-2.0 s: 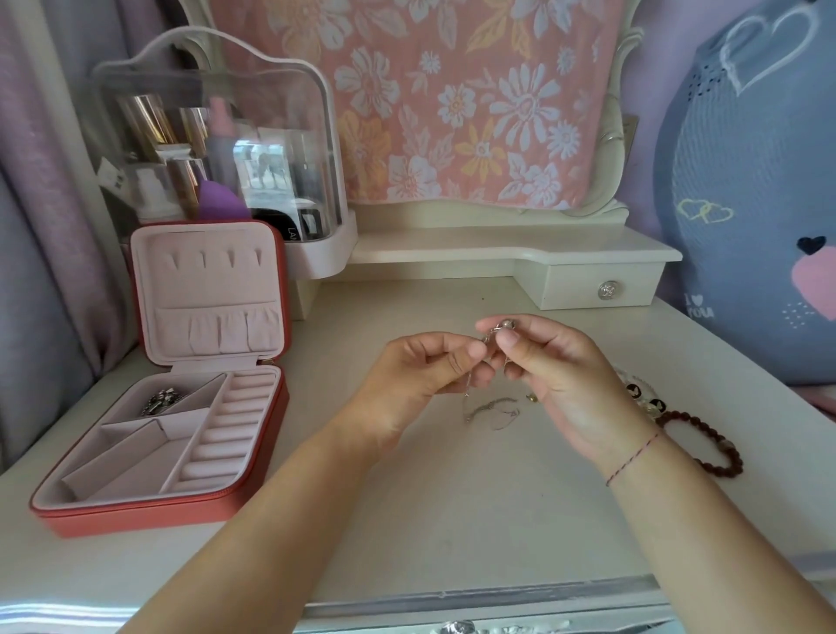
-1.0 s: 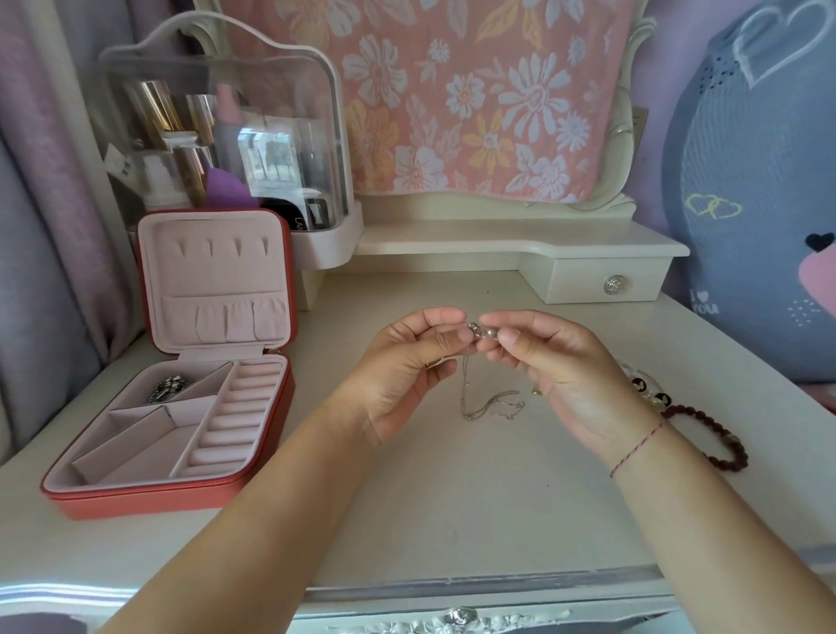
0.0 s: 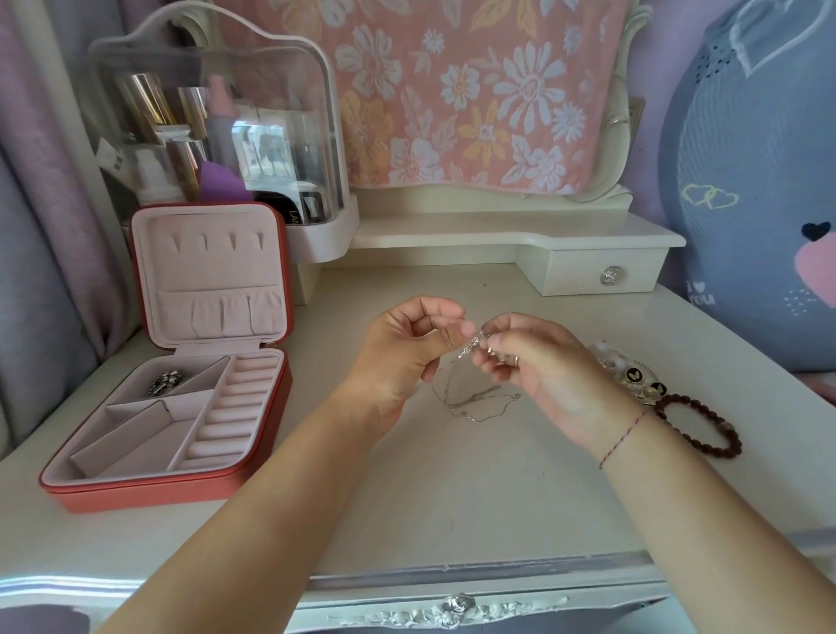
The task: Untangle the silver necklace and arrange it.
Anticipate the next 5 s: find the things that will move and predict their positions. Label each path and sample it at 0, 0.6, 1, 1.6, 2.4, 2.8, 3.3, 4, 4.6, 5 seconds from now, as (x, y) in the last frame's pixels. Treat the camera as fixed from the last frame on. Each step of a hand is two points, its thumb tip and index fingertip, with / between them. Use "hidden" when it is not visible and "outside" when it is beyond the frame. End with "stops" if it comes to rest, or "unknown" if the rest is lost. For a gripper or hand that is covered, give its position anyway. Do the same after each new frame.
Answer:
silver chain necklace: (460, 361) (491, 362) (489, 329) (526, 314) (504, 317) (514, 319) (502, 324) (485, 326) (476, 301) (482, 298)
left hand: (474, 328)/(462, 314) (467, 344)/(460, 323) (458, 317)/(466, 320) (418, 283)/(418, 298) (393, 273)/(396, 293) (392, 272)/(396, 291) (392, 274)/(397, 291) (378, 270)/(384, 286) (376, 268)/(384, 284) (363, 266)/(368, 285)
right hand: (486, 343)/(479, 344) (517, 308)/(518, 309) (508, 291)/(508, 293) (539, 273)/(536, 276) (563, 268)/(563, 269) (558, 266)/(560, 269) (554, 270)/(558, 273) (544, 282)/(541, 285) (547, 273)/(546, 276) (538, 286)/(537, 289)

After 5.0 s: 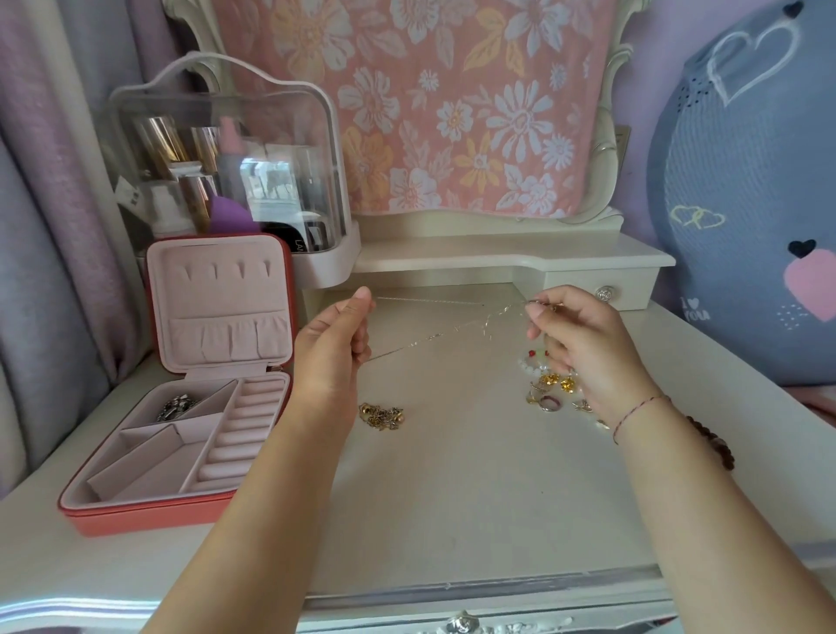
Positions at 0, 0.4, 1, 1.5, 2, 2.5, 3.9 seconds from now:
silver chain necklace: (478, 320) (484, 328) (475, 350) (475, 369) (474, 372) (467, 378) (475, 377)
left hand: (365, 292)/(369, 311) (362, 289)/(365, 310) (401, 317)/(399, 360) (476, 343)/(483, 334) (471, 338)/(480, 335) (469, 345)/(472, 347) (466, 341)/(474, 338)
right hand: (532, 308)/(531, 312) (520, 313)/(519, 312) (519, 299)/(517, 303) (479, 327)/(484, 321) (480, 326)/(476, 328) stops

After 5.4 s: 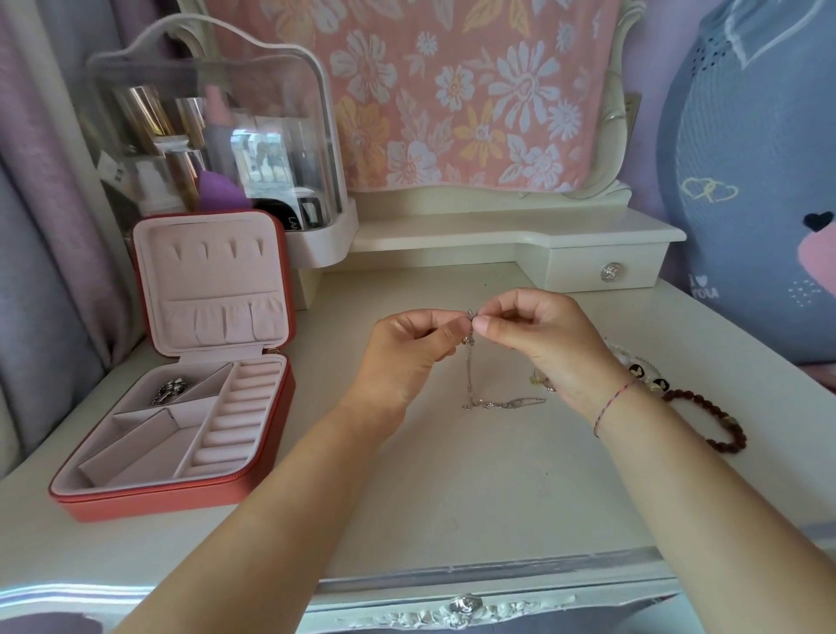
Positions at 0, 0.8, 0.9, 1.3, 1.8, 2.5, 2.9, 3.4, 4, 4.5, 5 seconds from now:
left hand: (468, 322)/(474, 325) (466, 324)/(467, 327) (467, 323)/(469, 327) (465, 329)/(469, 336) (459, 323)/(465, 334) (457, 321)/(471, 333) (459, 327)/(469, 324) (478, 336)/(483, 338) (470, 330)/(481, 351) (473, 332)/(468, 336) (468, 336)/(472, 339)
right hand: (471, 322)/(476, 318) (471, 323)/(469, 320) (469, 324)/(468, 320) (473, 339)/(474, 343) (476, 326)/(476, 324) (477, 320)/(475, 323) (486, 311)/(487, 317) (486, 314)/(487, 318) (471, 339)/(468, 334) (469, 344)/(465, 337) (471, 338)/(483, 345)

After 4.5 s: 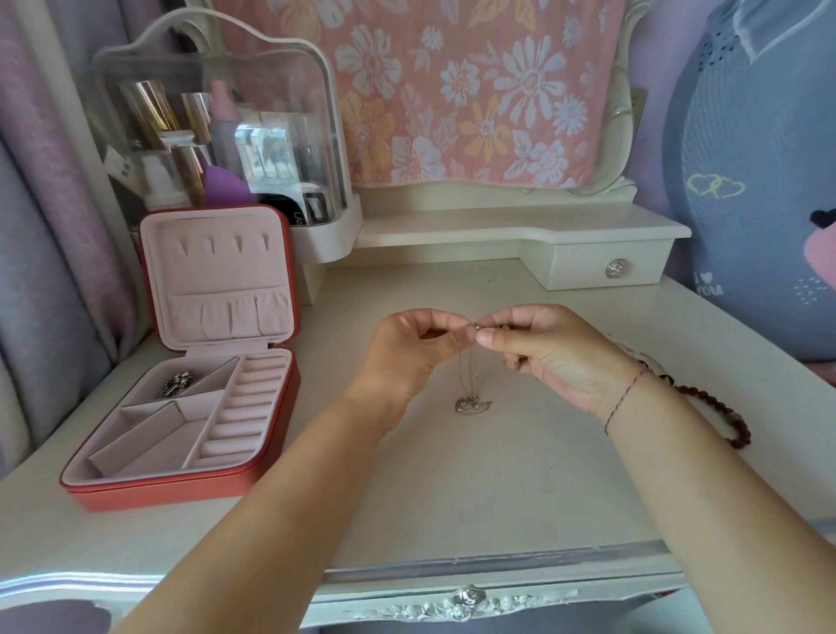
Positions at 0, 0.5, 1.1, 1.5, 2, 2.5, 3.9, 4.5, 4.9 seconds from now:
silver chain necklace: (469, 369) (479, 367) (486, 365) (480, 359) (489, 339) (501, 315) (506, 340) (488, 329) (483, 325)
left hand: (478, 327)/(473, 331) (472, 331)/(477, 334) (438, 334)/(464, 343) (463, 325)/(457, 325) (407, 353)/(409, 328) (394, 339)/(420, 304) (418, 340)/(442, 323) (483, 398)/(496, 309) (481, 339)/(485, 314)
right hand: (474, 339)/(469, 332) (476, 334)/(488, 340) (476, 334)/(484, 340) (489, 318)/(497, 320) (544, 277)/(543, 283) (591, 261)/(589, 272) (545, 281)/(525, 293) (515, 259)/(464, 268) (544, 249)/(476, 269)

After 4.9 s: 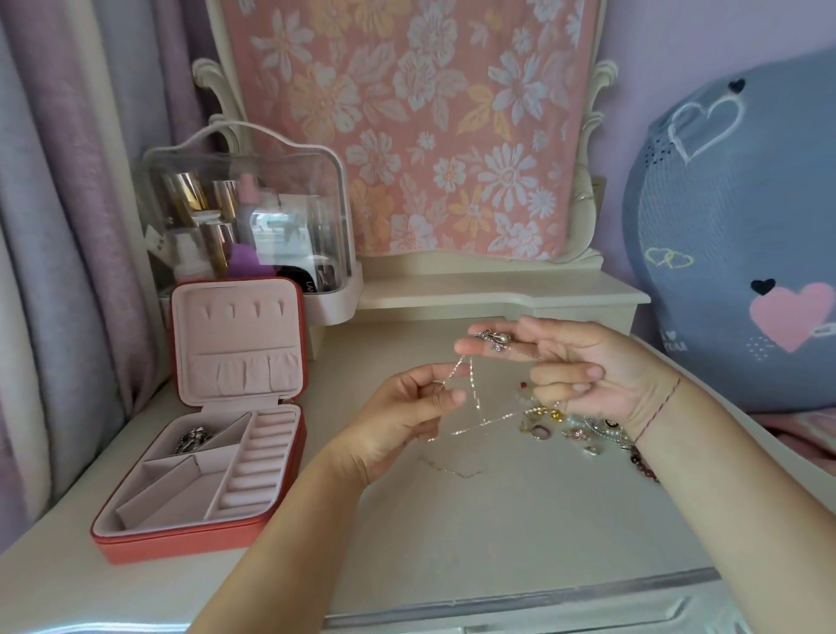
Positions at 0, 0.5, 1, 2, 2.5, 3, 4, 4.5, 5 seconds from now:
silver chain necklace: (473, 387) (447, 385) (470, 382) (489, 398) (478, 408) (471, 413) (471, 412) (475, 413) (481, 413)
left hand: (472, 398)/(474, 375) (442, 369)/(450, 376) (415, 357)/(417, 354) (423, 392)/(437, 391) (468, 381)/(477, 389) (470, 388)/(475, 398) (462, 392)/(467, 400) (411, 402)/(453, 393) (473, 383)/(481, 388)
right hand: (520, 328)/(467, 340) (536, 345)/(483, 340) (512, 351)/(506, 343) (508, 358)/(493, 352) (483, 374)/(467, 376) (472, 377)/(457, 379) (481, 372)/(469, 376) stops

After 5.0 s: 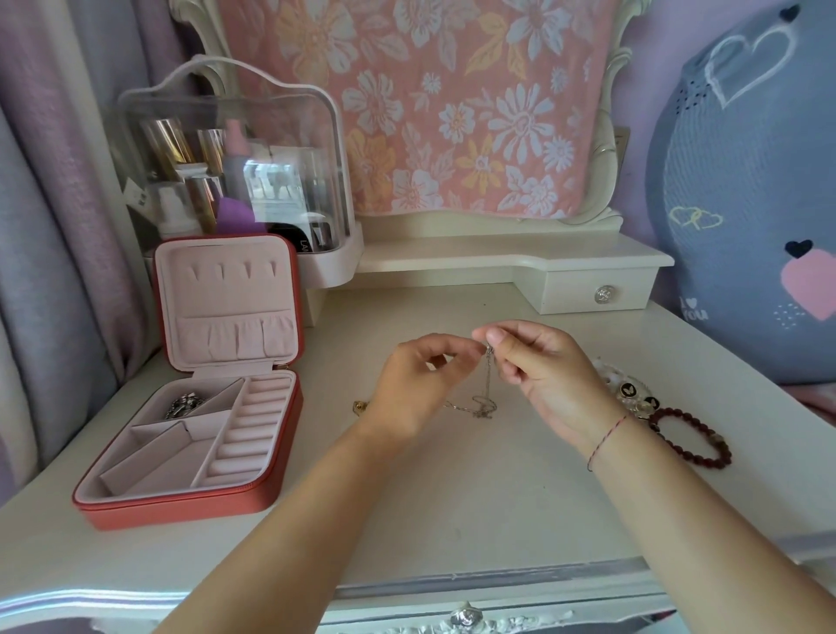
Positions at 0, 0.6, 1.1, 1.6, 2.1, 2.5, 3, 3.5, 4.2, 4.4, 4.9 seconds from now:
silver chain necklace: (487, 379) (486, 383) (484, 385) (484, 381) (480, 382) (488, 381) (490, 384) (491, 383) (487, 386) (478, 382) (470, 382)
left hand: (479, 347)/(488, 353) (492, 361)/(489, 362) (488, 352)/(484, 358) (481, 358)/(477, 384) (489, 360)/(487, 359) (474, 346)/(490, 354) (489, 365)/(493, 364) (479, 362)/(490, 375) (494, 366)/(492, 372) (478, 357)/(485, 361) (471, 343)/(474, 360)
right hand: (486, 331)/(471, 336) (485, 340)/(470, 341) (483, 340)/(465, 344) (490, 333)/(474, 341) (491, 335)/(474, 340) (491, 335)/(473, 341) (488, 338)/(470, 340) (490, 335)/(471, 341) (493, 332)/(474, 339) (490, 339)/(472, 345) (473, 359)/(467, 365)

